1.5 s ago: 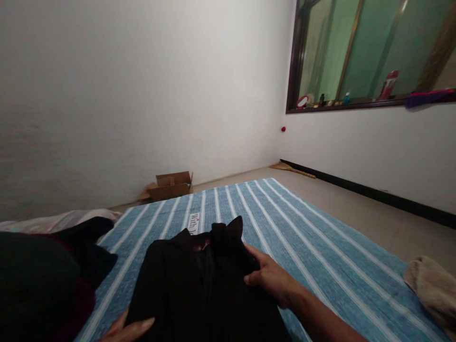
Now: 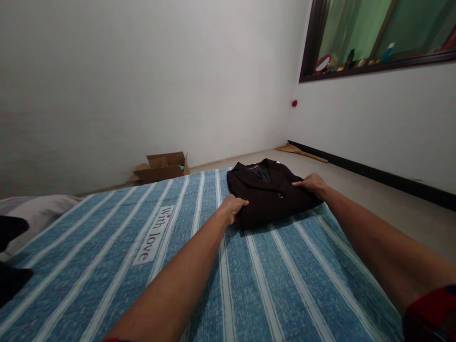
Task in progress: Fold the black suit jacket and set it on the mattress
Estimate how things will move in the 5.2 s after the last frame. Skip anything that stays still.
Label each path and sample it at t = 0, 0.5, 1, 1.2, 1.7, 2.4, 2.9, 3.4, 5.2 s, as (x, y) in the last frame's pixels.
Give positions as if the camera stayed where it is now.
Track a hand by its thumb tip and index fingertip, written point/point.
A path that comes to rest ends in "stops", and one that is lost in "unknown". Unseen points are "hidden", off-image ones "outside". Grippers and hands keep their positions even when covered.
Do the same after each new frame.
left hand: (250, 202)/(246, 199) (248, 205)/(243, 205) (246, 190)/(242, 185) (255, 192)/(246, 188) (262, 197)/(256, 187) (282, 202)/(271, 190) (282, 202)/(271, 190) (282, 203)/(270, 190) outside
right hand: (291, 183)/(300, 187) (284, 183)/(290, 182) (261, 196)/(264, 191) (261, 197)/(264, 191) (312, 192)/(308, 193) (314, 203)/(309, 204) (320, 202)/(315, 204) unknown

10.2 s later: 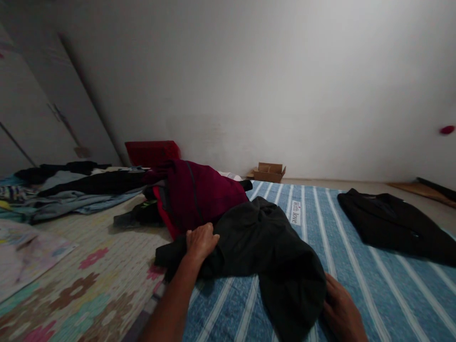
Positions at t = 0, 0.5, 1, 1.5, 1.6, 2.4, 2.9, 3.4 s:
dark green jacket: (256, 249) (253, 274) (263, 285) (269, 280) (270, 275) (271, 274) (270, 274) (269, 269)
left hand: (216, 235)/(212, 234) (298, 276)/(286, 282) (321, 308)/(318, 320) (316, 301)/(310, 310) (318, 304)/(312, 310) (320, 305)/(312, 306) (318, 305)/(308, 311) (316, 305)/(306, 311)
right hand: (315, 290)/(307, 280) (314, 289)/(306, 279) (317, 289)/(312, 289) (315, 286)/(311, 265) (315, 290)/(312, 265) outside/(315, 308) outside (327, 319)/(333, 289)

